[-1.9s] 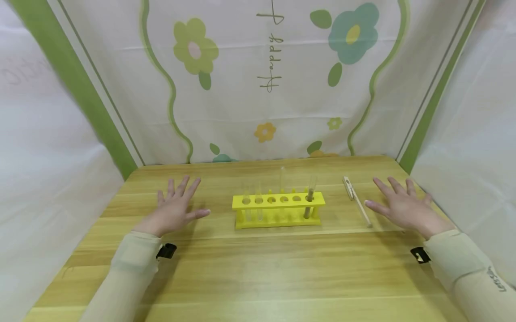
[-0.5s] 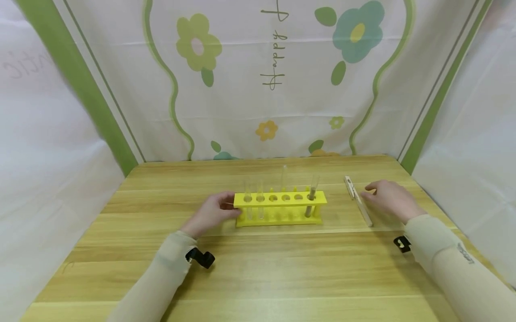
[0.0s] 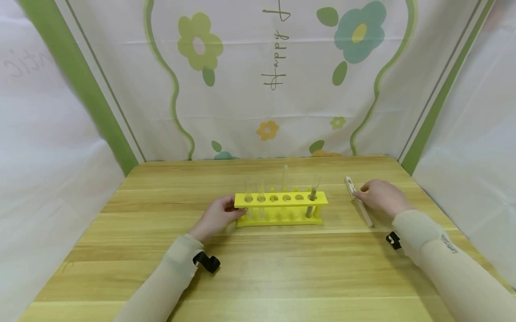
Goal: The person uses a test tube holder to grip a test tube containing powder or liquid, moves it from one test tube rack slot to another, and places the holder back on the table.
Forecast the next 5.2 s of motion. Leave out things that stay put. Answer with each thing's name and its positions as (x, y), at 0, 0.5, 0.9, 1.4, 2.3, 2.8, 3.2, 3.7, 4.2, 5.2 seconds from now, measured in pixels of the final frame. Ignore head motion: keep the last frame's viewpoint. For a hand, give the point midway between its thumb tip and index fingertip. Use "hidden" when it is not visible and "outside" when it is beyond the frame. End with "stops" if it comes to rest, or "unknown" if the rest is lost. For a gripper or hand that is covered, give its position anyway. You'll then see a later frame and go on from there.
wooden test tube holder: (356, 193) (354, 192) (353, 192) (357, 170) (348, 160) (339, 174) (337, 178) (337, 179) (335, 183) (330, 194)
right hand: (359, 194) (357, 203) (359, 203) (362, 180) (360, 168) (351, 178) (349, 183) (349, 184) (348, 187) (342, 200)

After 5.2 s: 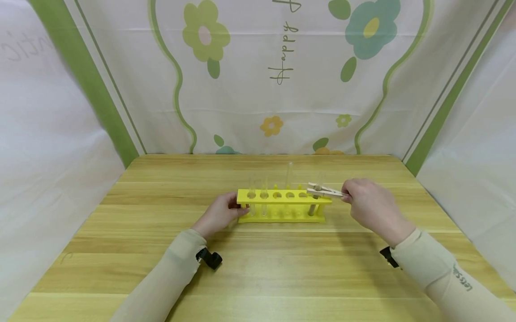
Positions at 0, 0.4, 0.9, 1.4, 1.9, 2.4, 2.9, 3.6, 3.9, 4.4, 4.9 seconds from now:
wooden test tube holder: (335, 192) (333, 195) (333, 195) (333, 196) (337, 188) (341, 180) (344, 171) (339, 168) (334, 172) (329, 175) (328, 179)
test tube with brown powder: (316, 193) (317, 193) (317, 193) (317, 193) (319, 188) (322, 179) (323, 171) (320, 166) (315, 169) (310, 173) (309, 177)
right hand: (347, 199) (345, 201) (342, 200) (342, 201) (347, 194) (350, 186) (355, 176) (351, 173) (345, 176) (340, 180) (338, 183)

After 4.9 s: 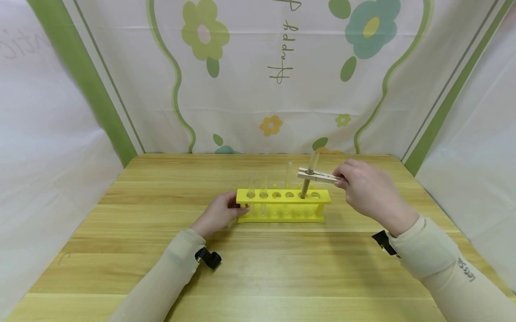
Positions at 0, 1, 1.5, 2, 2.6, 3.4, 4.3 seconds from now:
wooden test tube holder: (327, 178) (324, 183) (322, 186) (321, 189) (319, 193) (319, 194) (325, 183)
test tube with brown powder: (309, 176) (307, 182) (305, 186) (305, 188) (303, 191) stops
right hand: (338, 183) (335, 188) (332, 192) (331, 194) (330, 198) (329, 198) (337, 187)

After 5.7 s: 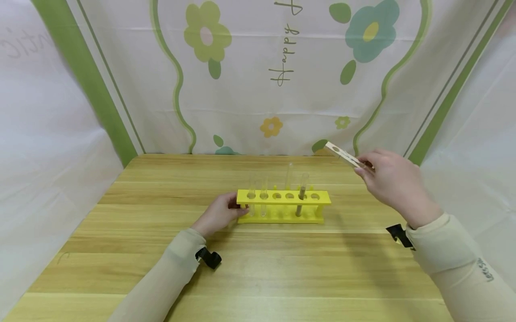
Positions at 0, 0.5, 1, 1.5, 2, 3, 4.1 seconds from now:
wooden test tube holder: (351, 159) (359, 164) (356, 182) (344, 189) (339, 191) stops
right hand: (359, 169) (363, 175) (359, 190) (350, 197) (342, 201) stops

